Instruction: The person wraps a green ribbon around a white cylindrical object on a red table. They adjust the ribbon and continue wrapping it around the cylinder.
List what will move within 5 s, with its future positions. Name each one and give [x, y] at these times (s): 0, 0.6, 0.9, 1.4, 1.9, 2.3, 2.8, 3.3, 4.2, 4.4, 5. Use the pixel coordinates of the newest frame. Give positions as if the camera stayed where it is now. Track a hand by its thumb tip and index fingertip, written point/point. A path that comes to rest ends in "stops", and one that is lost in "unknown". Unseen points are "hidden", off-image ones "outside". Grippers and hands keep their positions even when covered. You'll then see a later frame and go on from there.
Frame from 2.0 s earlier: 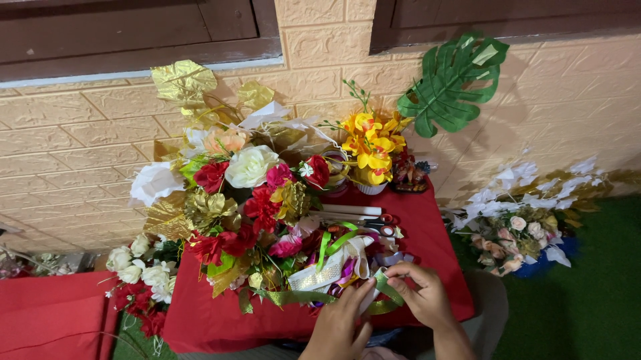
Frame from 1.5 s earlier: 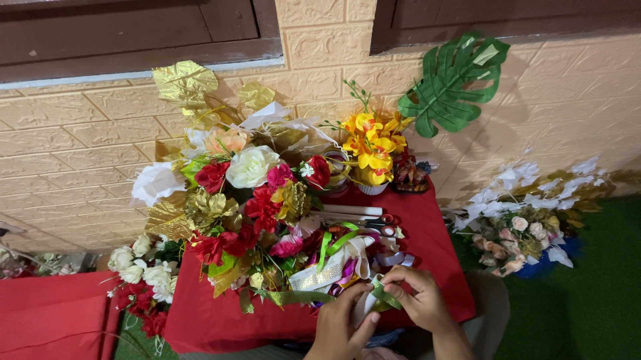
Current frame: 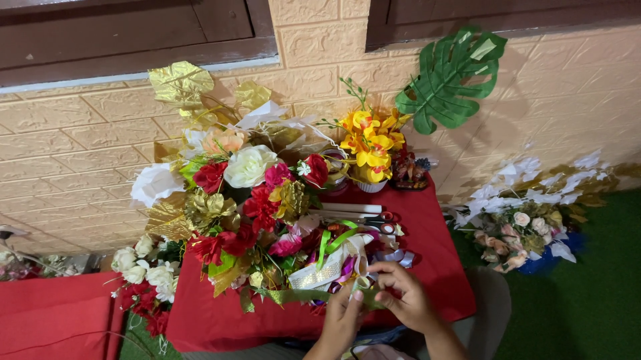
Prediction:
white plastic tube: [355, 292] [303, 318] [278, 299] [269, 321] [322, 314] [343, 300] [346, 302] [349, 310] [351, 304] stops
green glitter ribbon: [312, 296] [354, 280] [419, 275] [376, 273] [410, 267] [408, 272] [409, 272] [409, 272] [413, 264] stops
left hand: [359, 291]/[369, 296] [283, 283]/[301, 285] [271, 292]/[285, 286] [238, 279]/[256, 286] [324, 286]/[337, 300] [342, 294]/[359, 290] [347, 296]/[364, 285] [346, 292]/[368, 288] [353, 296]/[360, 311] [355, 300]/[367, 303] [355, 297]/[368, 306]
right hand: [377, 296]/[368, 272] [402, 273]/[399, 264] [460, 251]/[460, 246] [510, 240]/[516, 238] [368, 289]/[361, 265] [347, 299]/[343, 275] [351, 298]/[343, 285] [355, 297]/[347, 285] [359, 298]/[358, 293] [359, 298]/[358, 293] [364, 299]/[361, 291]

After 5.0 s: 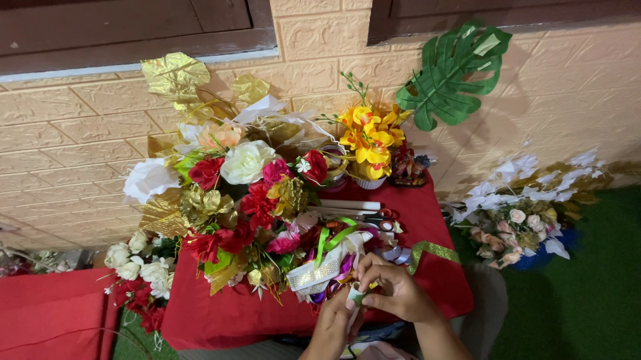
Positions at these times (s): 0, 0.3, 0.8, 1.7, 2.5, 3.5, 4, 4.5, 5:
white plastic tube: [352, 302] [346, 296] [355, 297] [354, 295] [354, 298] [347, 326] [346, 326] [347, 323] [348, 321]
green glitter ribbon: [414, 262] [400, 277] [400, 277] [400, 276] [414, 262] stops
small piece of beige tape: [398, 227] [398, 227] [397, 227] [399, 227] [376, 261] [375, 258] [374, 258] [374, 255] [373, 253]
left hand: [354, 295]/[367, 304] [347, 292]/[355, 307] [356, 293]/[363, 310] [356, 293]/[365, 303] [354, 290]/[369, 282] [353, 295]/[358, 320] [353, 292]/[374, 307] [356, 290]/[364, 292] [354, 288]/[363, 285]
right hand: [364, 298]/[360, 289] [408, 235]/[404, 229] [404, 234]/[403, 232] [405, 232]/[402, 233] [369, 292]/[381, 267] [370, 287]/[379, 262] [371, 284]/[379, 262] stops

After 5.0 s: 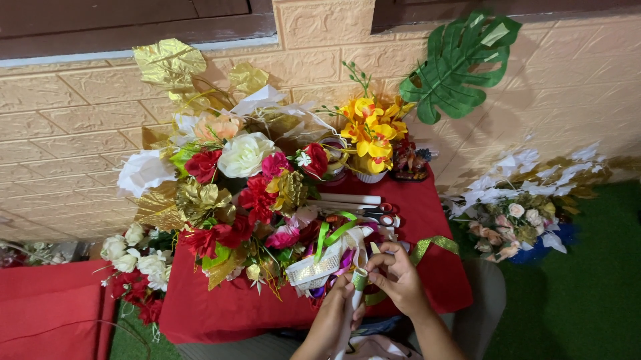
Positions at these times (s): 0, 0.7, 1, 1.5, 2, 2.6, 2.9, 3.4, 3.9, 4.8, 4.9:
white plastic tube: [349, 316] [352, 290] [350, 286] [350, 285] [351, 285] [352, 285] [352, 284] [354, 284] stops
small piece of beige tape: [375, 248] [374, 270] [367, 282] [362, 281] hidden hidden hidden hidden hidden hidden hidden
left hand: [354, 283]/[364, 280] [353, 284]/[352, 284] [353, 284]/[349, 284] [353, 284]/[350, 284] [356, 285]/[350, 283] [357, 284]/[349, 283] [358, 285]/[349, 284] [358, 287]/[348, 284] [359, 288]/[350, 286] [365, 289]/[354, 288] [365, 288]/[355, 285]
right hand: [370, 274]/[379, 252] [381, 280]/[378, 274] [375, 280]/[375, 283] [367, 279]/[369, 284] [365, 276]/[368, 281] [364, 277]/[368, 278] [363, 276]/[368, 277] [362, 275]/[363, 260] [367, 277]/[366, 272] [364, 275]/[369, 278] [364, 273]/[369, 278]

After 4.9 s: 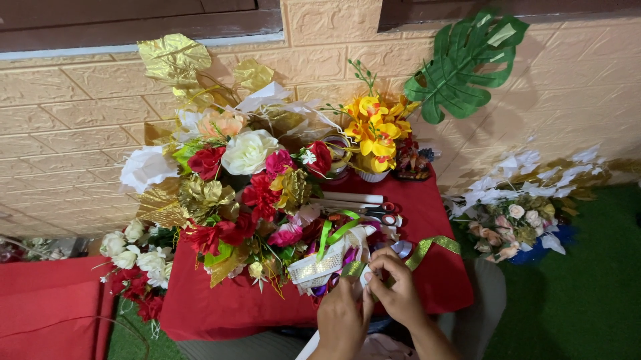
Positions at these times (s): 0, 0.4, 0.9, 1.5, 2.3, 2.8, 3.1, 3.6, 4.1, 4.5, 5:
white plastic tube: [358, 288] [358, 284] [356, 285] [358, 282] [357, 285] [351, 289] [352, 311] [351, 314] [354, 317] [358, 314] [357, 311]
green glitter ribbon: [414, 259] [414, 259] [414, 259] [414, 259] [415, 260] [413, 262] [409, 267] [405, 271] stops
left hand: [366, 287]/[357, 284] [363, 287]/[348, 283] [361, 284]/[355, 280] [364, 285]/[352, 279] [364, 282]/[357, 281] [351, 276]/[348, 272] [345, 273]/[348, 264] [339, 275]/[338, 268] [343, 277]/[342, 274] [356, 279]/[348, 272] [355, 281]/[353, 275]
right hand: [366, 272]/[371, 277] [366, 274]/[367, 276] [368, 277]/[366, 275] [364, 272]/[367, 280] [368, 272]/[367, 274] [368, 275]/[368, 261] [358, 279]/[358, 261] [347, 273]/[344, 268] [350, 273]/[344, 266] [359, 268]/[359, 252] [355, 274]/[349, 268]

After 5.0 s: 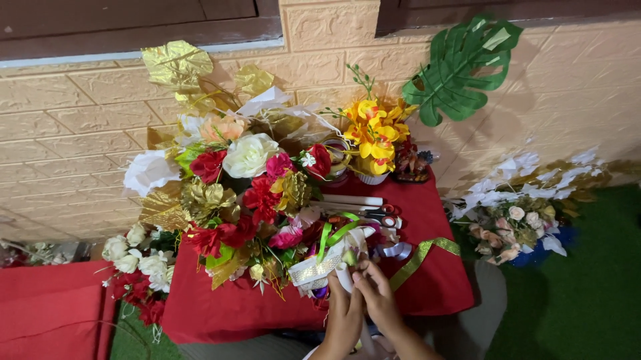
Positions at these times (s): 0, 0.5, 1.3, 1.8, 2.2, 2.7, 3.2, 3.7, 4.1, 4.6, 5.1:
white plastic tube: [358, 312] [350, 313] [351, 311] [358, 311] [366, 315] [371, 312] [370, 312] [370, 312] [368, 315] [367, 320] [367, 320]
green glitter ribbon: [405, 272] [411, 264] [408, 268] [389, 297] [390, 297] [389, 294] [388, 294] stops
left hand: [356, 283]/[353, 277] [342, 279]/[334, 273] [336, 277]/[340, 257] [350, 276]/[352, 252] [363, 291]/[374, 265] [364, 280]/[375, 267] [364, 279]/[370, 258] [365, 281]/[372, 265] [360, 277]/[378, 273] [363, 278]/[377, 293] [362, 277]/[379, 305]
right hand: [355, 275]/[349, 270] [364, 263]/[364, 256] [343, 264]/[347, 260] [376, 269]/[378, 276] [369, 278]/[375, 282] [373, 278]/[378, 269] [372, 277]/[367, 274] [367, 278]/[367, 278] [367, 280]/[363, 281] [369, 283]/[367, 284] [372, 287]/[371, 289]

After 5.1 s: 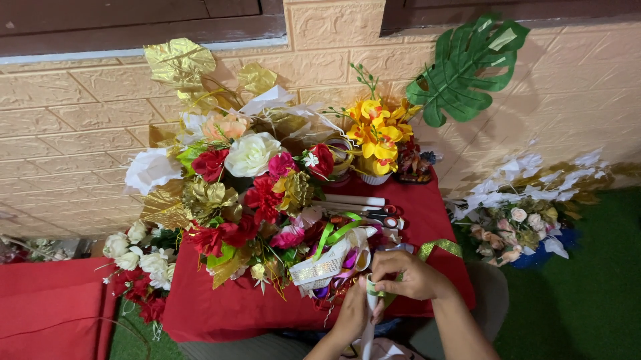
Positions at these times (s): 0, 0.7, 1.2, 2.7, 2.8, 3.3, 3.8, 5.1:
white plastic tube: [369, 320] [368, 321] [368, 321] [362, 312] [363, 312] [365, 313] [367, 313] [359, 301]
left hand: [364, 277]/[380, 305] [365, 280]/[380, 291] [359, 280]/[386, 288] [355, 272]/[372, 287] [358, 275]/[372, 278] [372, 286]/[368, 279] [368, 281]/[369, 280] [360, 272]/[371, 279]
right hand: [374, 287]/[373, 289] [373, 287]/[371, 289] [373, 285]/[373, 287] [366, 272]/[358, 255] [369, 269]/[363, 250] [372, 264]/[367, 262] [375, 263]/[374, 263] [378, 264]/[378, 262]

